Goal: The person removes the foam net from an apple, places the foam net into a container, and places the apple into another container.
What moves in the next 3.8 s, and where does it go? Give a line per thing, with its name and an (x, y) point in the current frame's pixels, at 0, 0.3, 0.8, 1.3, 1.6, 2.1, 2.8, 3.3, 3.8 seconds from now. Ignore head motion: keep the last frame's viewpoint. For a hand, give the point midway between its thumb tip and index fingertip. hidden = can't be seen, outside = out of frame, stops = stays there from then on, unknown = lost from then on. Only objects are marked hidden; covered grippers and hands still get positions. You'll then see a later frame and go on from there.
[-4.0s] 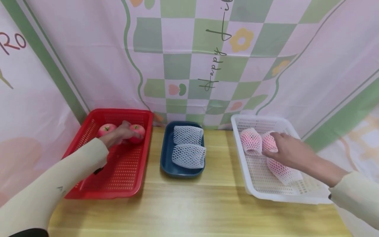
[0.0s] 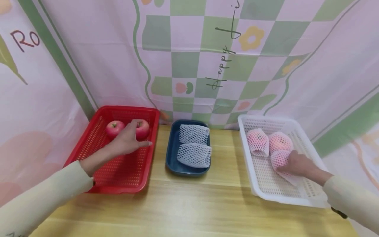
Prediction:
red apple: (282, 162) (281, 164) (274, 163) (271, 155) (265, 152) (252, 158) (234, 173) (222, 180) (213, 190)
white foam net: (284, 165) (282, 165) (274, 164) (270, 155) (264, 152) (251, 157) (233, 172) (221, 179) (212, 190)
left hand: (155, 131) (157, 134) (161, 140) (167, 147) (172, 153) (179, 162) (187, 176) (190, 185) (192, 190)
right hand: (292, 165) (292, 168) (285, 164) (280, 157) (273, 153) (258, 158) (241, 172) (230, 179) (221, 189)

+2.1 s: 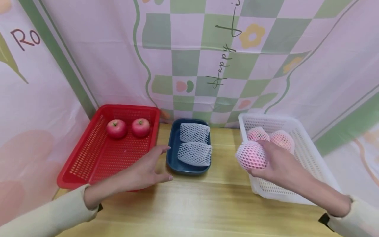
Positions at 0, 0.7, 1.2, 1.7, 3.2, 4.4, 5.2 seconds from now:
red apple: (253, 157) (234, 171) (222, 178) (214, 189) (205, 196) (200, 197) (196, 194)
white foam net: (252, 156) (233, 170) (221, 178) (212, 189) (204, 196) (202, 196) (201, 195)
left hand: (179, 161) (187, 175) (191, 184) (193, 189) (203, 193) (208, 197) (205, 192)
right hand: (259, 157) (242, 171) (231, 178) (222, 188) (212, 197) (206, 196) (209, 193)

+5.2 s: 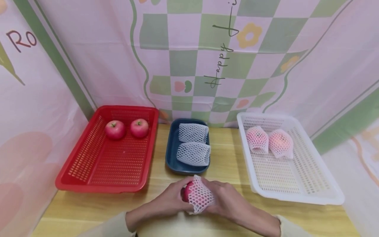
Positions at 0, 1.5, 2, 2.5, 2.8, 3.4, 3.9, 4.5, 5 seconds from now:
red apple: (195, 194) (185, 194) (178, 188) (165, 176) (155, 167) (135, 146) (121, 141) (115, 144) (115, 145)
white foam net: (200, 195) (213, 174) (199, 159) (187, 157) (183, 157) (179, 161) (181, 161) (182, 160) (185, 159)
left hand: (205, 192) (197, 190) (191, 184) (178, 173) (168, 164) (145, 141) (131, 133) (126, 136) (124, 138)
right hand: (208, 193) (220, 170) (209, 155) (197, 153) (193, 154) (190, 157) (192, 158) (193, 151) (220, 140)

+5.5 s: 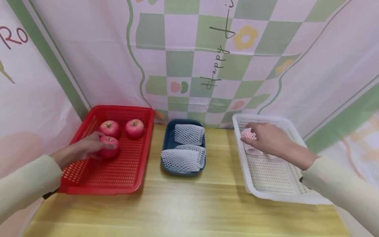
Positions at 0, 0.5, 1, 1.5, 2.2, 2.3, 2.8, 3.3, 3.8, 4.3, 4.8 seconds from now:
red apple: (108, 147) (106, 149) (103, 149) (101, 152) stops
left hand: (121, 142) (117, 145) (116, 148) (111, 150) (112, 150) (112, 149) (111, 145) (111, 141) (114, 139) (117, 137) (129, 137)
right hand: (251, 133) (266, 132) (270, 136) (266, 140) (261, 145) (260, 145) (257, 144) (253, 143) (257, 139) (261, 136) (260, 138)

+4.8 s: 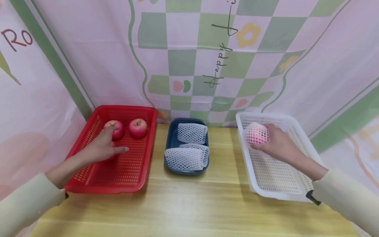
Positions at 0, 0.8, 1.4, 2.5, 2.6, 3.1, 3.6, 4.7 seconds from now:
red-yellow apple: (258, 135) (246, 142) (233, 159) (220, 186) (219, 187) (214, 193) (211, 194) (206, 194)
white foam net: (257, 135) (245, 142) (231, 158) (218, 185) (217, 186) (213, 192) (210, 193) (205, 193)
left hand: (133, 137) (147, 144) (159, 154) (180, 179) (182, 182) (192, 189) (195, 187) (203, 189)
right hand: (264, 136) (252, 143) (238, 159) (227, 186) (226, 187) (221, 193) (218, 195) (212, 194)

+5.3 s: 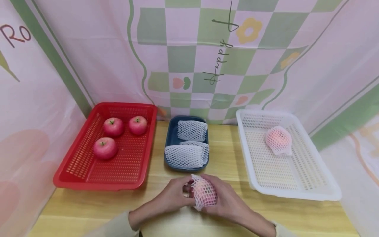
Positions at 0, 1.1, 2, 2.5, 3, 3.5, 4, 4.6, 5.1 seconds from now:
red-yellow apple: (204, 193) (199, 192) (194, 189) (193, 193) (192, 193) (191, 192) (184, 186) (173, 177) (159, 160)
white foam net: (204, 192) (202, 194) (207, 191) (212, 186) (219, 166) (217, 145) (206, 137) (199, 129) (195, 128)
left hand: (205, 193) (207, 194) (205, 188) (205, 190) (203, 192) (202, 190) (197, 184) (186, 174) (170, 157)
right hand: (209, 191) (207, 190) (220, 190) (226, 185) (234, 166) (232, 143) (219, 133) (211, 124) (206, 122)

